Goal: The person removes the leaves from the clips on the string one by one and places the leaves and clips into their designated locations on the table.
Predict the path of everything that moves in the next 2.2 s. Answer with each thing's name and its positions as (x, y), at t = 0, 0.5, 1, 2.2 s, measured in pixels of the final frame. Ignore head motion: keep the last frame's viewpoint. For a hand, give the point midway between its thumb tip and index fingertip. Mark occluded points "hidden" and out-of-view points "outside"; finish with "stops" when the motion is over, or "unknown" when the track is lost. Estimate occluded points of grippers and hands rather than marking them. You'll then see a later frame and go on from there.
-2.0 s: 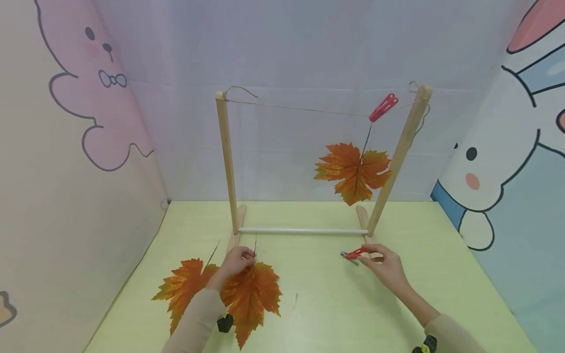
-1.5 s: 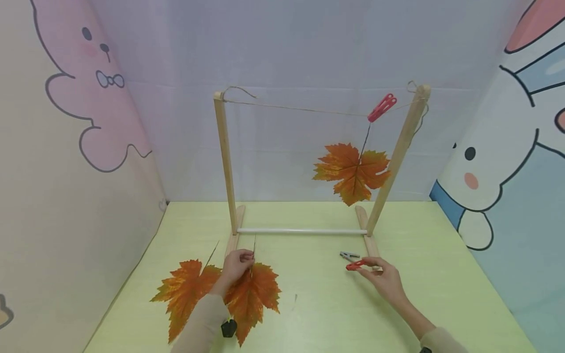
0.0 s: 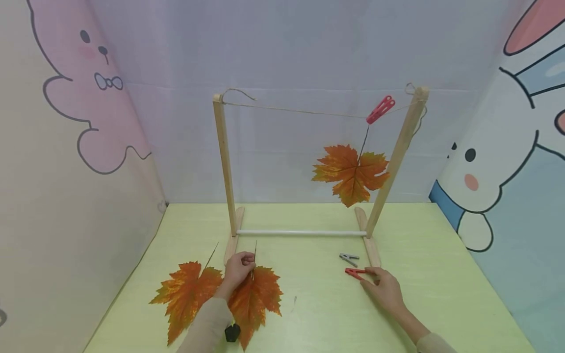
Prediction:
left hand: (254, 260) (252, 251) (261, 220) (316, 156)
right hand: (363, 275) (365, 268) (372, 246) (391, 153)

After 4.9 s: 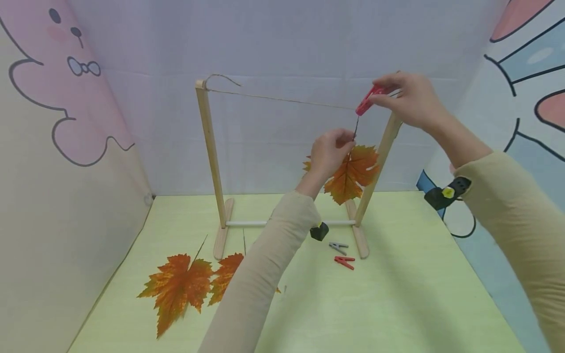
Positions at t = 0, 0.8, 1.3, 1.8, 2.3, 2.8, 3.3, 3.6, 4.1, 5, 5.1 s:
orange maple leaf: (349, 172) (333, 176) (318, 183) (304, 187) (292, 194) (282, 202) (279, 207) (278, 214) (278, 225) (273, 241) (273, 244)
red clothespin: (370, 100) (371, 96) (370, 91) (367, 99) (365, 119) (368, 144) (368, 173) (366, 187) (362, 205) (360, 231) (360, 236)
left hand: (353, 140) (343, 147) (325, 155) (311, 161) (299, 168) (289, 176) (285, 181) (281, 186) (277, 195) (268, 210) (268, 212)
right hand: (370, 90) (376, 91) (378, 84) (372, 94) (368, 115) (371, 142) (370, 171) (367, 185) (364, 203) (361, 230) (361, 233)

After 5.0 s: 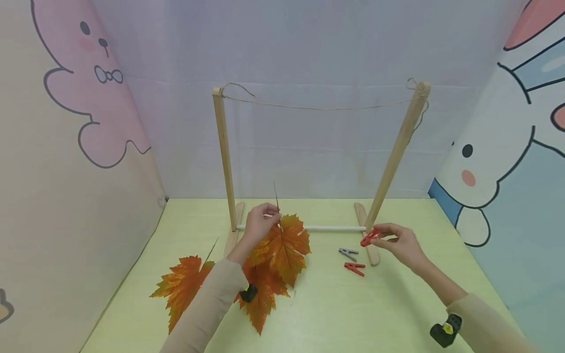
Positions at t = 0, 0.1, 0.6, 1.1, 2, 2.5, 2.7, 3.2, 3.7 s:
orange maple leaf: (282, 244) (283, 247) (283, 255) (283, 266) (282, 273) (284, 275) stops
red clothespin: (370, 236) (370, 241) (369, 252) (367, 263) (363, 276) (361, 281) (360, 284) (358, 282) (356, 282)
left hand: (279, 213) (278, 215) (277, 219) (278, 227) (268, 241) (267, 248) stops
right hand: (370, 235) (370, 238) (369, 250) (366, 259) (364, 272) (362, 277) (361, 279) stops

